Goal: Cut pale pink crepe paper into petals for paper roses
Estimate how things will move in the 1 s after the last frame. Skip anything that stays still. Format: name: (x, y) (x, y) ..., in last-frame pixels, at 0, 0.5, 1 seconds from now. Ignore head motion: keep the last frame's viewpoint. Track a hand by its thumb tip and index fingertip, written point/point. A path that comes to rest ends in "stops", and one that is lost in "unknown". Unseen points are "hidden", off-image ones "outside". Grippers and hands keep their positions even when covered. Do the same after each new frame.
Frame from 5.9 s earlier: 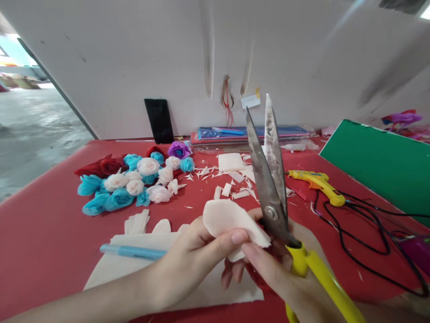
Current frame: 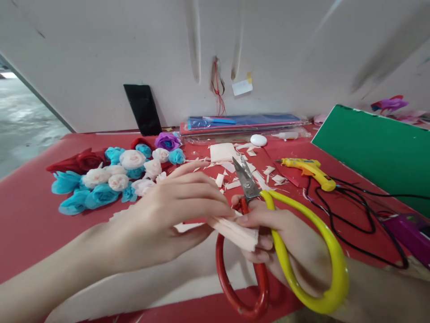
scissors with red and yellow handles: hidden (253, 195) (240, 203)
folded stack of pale pink crepe paper petals: (234, 231) (232, 232) (216, 231)
left hand: (217, 218)/(234, 223) (219, 215)/(232, 226) (209, 219)/(218, 240)

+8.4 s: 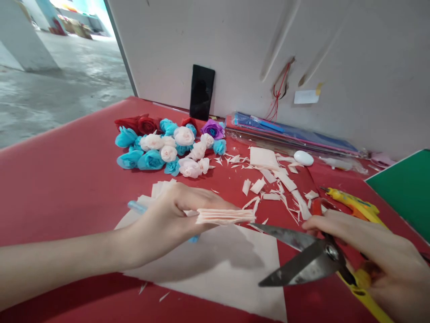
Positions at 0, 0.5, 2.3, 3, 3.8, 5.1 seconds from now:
scissors with red and yellow handles: (332, 254) (334, 250) (334, 246) (325, 251) (305, 261) (328, 269)
folded stack of pale pink crepe paper petals: (224, 217) (223, 217) (222, 213) (221, 225) (226, 241) (210, 236)
left hand: (229, 218)/(246, 228) (231, 220)/(239, 243) (226, 215)/(238, 230) (235, 222)/(263, 227) (241, 230)/(266, 239) (230, 232)/(249, 230)
right hand: (330, 247)/(309, 229) (337, 240)/(313, 223) (353, 237)/(321, 221) (345, 241)/(314, 225) (331, 248)/(297, 237) (334, 257)/(304, 242)

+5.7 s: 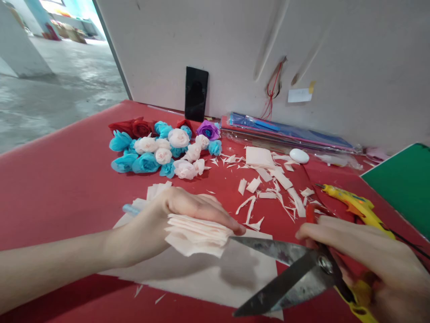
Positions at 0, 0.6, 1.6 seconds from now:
right hand: (332, 249)/(304, 240) (292, 242)/(282, 224) (334, 251)/(305, 237)

